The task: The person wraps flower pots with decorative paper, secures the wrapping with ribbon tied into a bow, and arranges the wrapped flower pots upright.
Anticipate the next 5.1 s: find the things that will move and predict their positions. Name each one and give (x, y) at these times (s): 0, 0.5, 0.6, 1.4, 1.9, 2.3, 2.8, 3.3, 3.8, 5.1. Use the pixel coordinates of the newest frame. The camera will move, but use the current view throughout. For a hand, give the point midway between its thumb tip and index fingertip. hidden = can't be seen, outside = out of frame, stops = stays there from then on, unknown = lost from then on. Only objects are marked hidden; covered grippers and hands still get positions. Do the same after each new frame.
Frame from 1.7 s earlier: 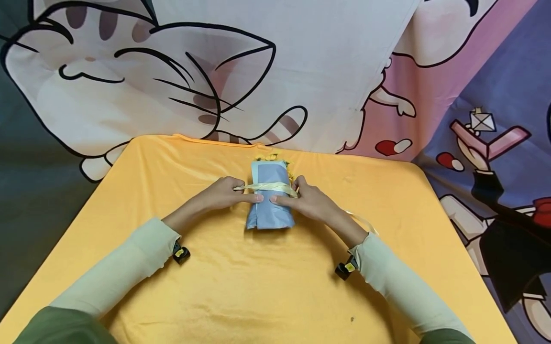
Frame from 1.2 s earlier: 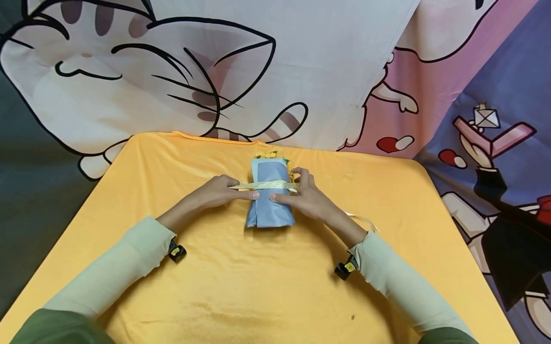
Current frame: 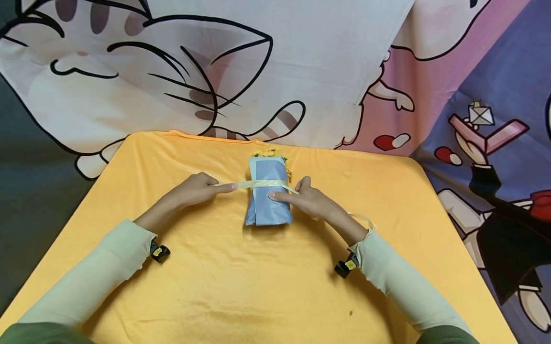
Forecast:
left hand: (220, 191) (217, 188) (217, 188) (216, 190) (216, 191) (212, 194) (215, 195) (212, 192) (192, 185) (238, 183)
right hand: (285, 195) (289, 201) (290, 202) (309, 189) (312, 192) (313, 194) (310, 195) (313, 197) (352, 191) (292, 188)

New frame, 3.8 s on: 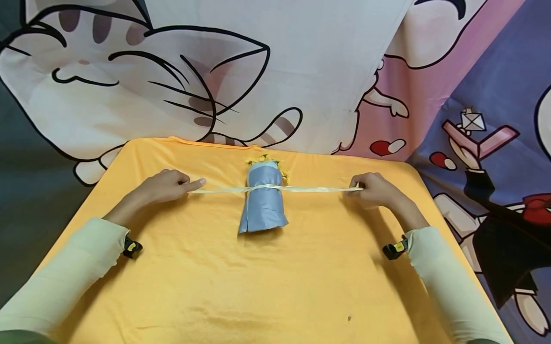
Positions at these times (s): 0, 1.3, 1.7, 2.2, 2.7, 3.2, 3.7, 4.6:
left hand: (191, 190) (236, 188) (253, 188) (247, 187) (249, 180) (259, 177) stops
right hand: (349, 195) (290, 192) (273, 186) (271, 187) (271, 187) (271, 187) (271, 187) (314, 196)

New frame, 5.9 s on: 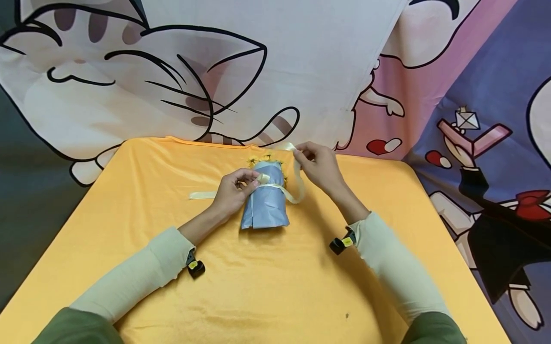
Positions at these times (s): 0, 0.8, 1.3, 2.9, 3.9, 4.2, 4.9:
pale yellow ribbon: (270, 185) (266, 182) (265, 180) (258, 180) stops
left hand: (259, 180) (259, 179) (259, 180) (257, 171) (191, 162) unknown
right hand: (293, 151) (265, 165) (261, 183) stops

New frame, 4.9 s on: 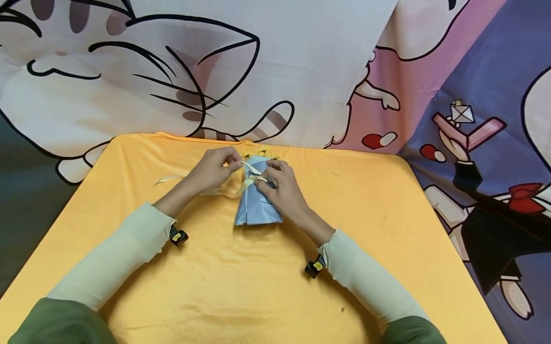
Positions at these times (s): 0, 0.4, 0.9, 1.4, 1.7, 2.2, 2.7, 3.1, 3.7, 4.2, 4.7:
pale yellow ribbon: (252, 177) (252, 176) (252, 179) (256, 180) (253, 180) (254, 180) (261, 185) stops
left hand: (241, 165) (230, 162) (240, 200) (283, 233) (304, 236) (310, 244) (264, 165) (256, 172) stops

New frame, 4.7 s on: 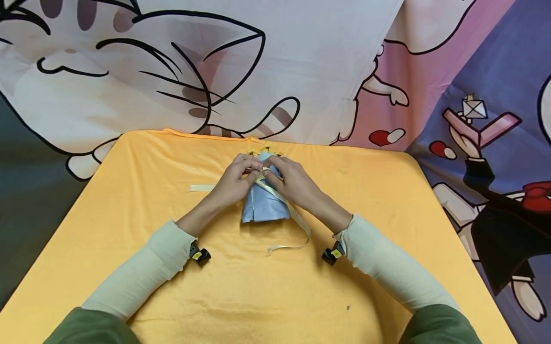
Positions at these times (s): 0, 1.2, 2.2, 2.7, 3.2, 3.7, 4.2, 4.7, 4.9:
right hand: (260, 170) (286, 190) (269, 172) (268, 174) (273, 173) (273, 183) (264, 178) (264, 170) (262, 169)

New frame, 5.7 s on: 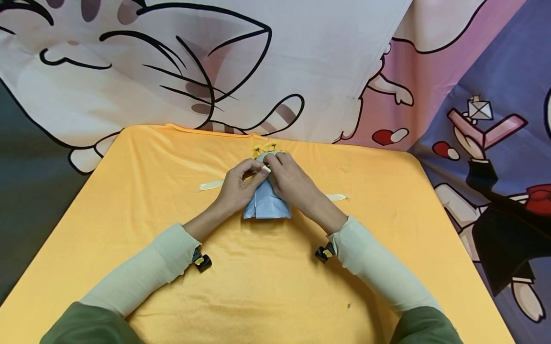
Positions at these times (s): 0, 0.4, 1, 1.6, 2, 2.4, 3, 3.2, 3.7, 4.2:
left hand: (266, 171) (266, 172) (264, 170) (265, 169) (265, 170) (256, 169) (250, 173) (251, 173) (249, 168) (263, 166)
right hand: (264, 167) (266, 169) (263, 165) (265, 168) (275, 162) (288, 172) (293, 175) (293, 176) (293, 167) (277, 178)

